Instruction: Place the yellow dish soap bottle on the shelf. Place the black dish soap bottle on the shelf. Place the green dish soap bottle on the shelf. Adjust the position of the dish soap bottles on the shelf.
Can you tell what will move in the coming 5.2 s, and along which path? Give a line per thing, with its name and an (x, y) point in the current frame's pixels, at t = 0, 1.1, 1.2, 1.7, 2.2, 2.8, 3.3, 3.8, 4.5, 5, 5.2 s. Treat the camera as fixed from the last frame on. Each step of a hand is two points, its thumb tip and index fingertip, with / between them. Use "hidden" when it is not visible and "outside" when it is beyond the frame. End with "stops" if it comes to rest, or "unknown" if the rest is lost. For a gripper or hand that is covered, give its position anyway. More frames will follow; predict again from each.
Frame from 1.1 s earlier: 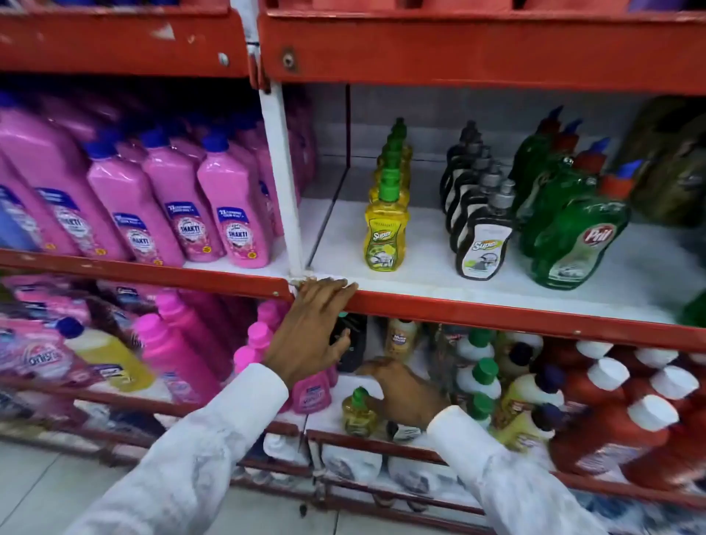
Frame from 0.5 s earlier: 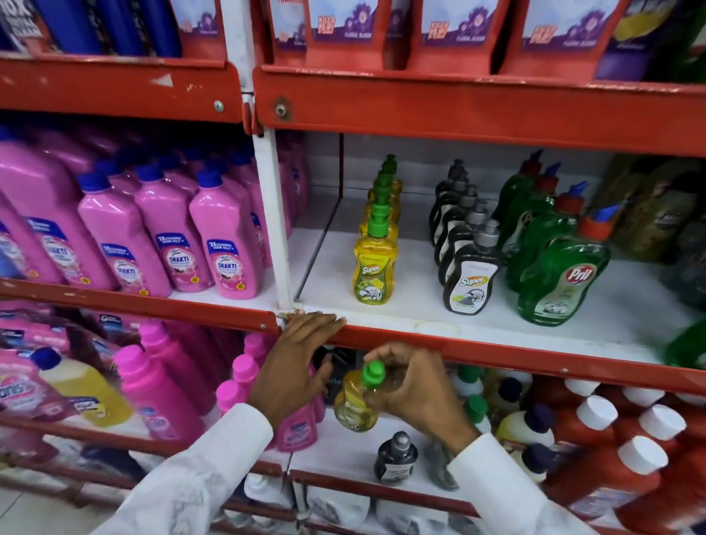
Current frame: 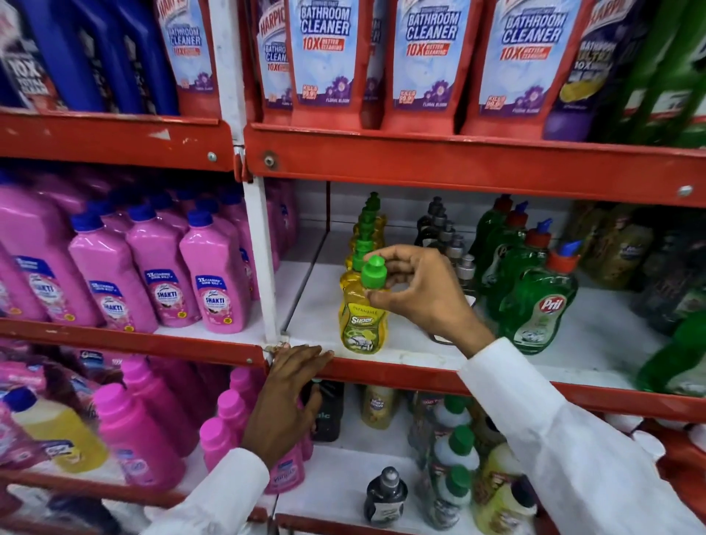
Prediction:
black dish soap bottle with grey cap: (385, 499) (385, 499) (384, 496) (441, 420) (467, 331) (461, 328) stops
green Pril dish soap bottle: (678, 360) (678, 360) (678, 360) (678, 360) (678, 360) (678, 360) outside (666, 332) (551, 327) stops
left hand: (318, 388)/(332, 352) (377, 395)/(396, 358) (378, 398)/(396, 360) (380, 386)/(399, 362) (400, 402)/(404, 361) (441, 412)/(429, 370) (439, 415)/(423, 371) (439, 414)/(423, 371) (538, 379)/(524, 344) (537, 364)/(519, 339) (539, 365)/(523, 335)
right hand: (367, 298)/(368, 264) (389, 487)/(384, 458) (387, 496)/(379, 465) (449, 419)/(451, 376) (466, 315)/(473, 281) (508, 336)/(517, 309) (651, 351)/outside (602, 337)/(648, 348) (561, 371)/(584, 342) (566, 366)/(567, 341) (566, 369)/(576, 338)

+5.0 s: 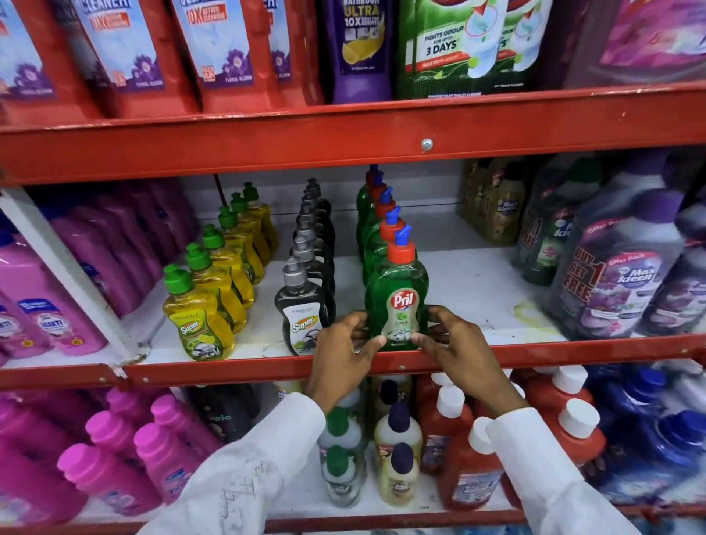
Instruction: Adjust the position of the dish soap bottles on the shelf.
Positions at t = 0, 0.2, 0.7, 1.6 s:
left hand: (384, 336)/(373, 313) (382, 338)/(372, 309) (297, 342)/(282, 315) (166, 363)/(176, 352)
right hand: (411, 334)/(418, 308) (408, 336)/(423, 304) (318, 337)/(321, 309) (285, 353)/(282, 343)

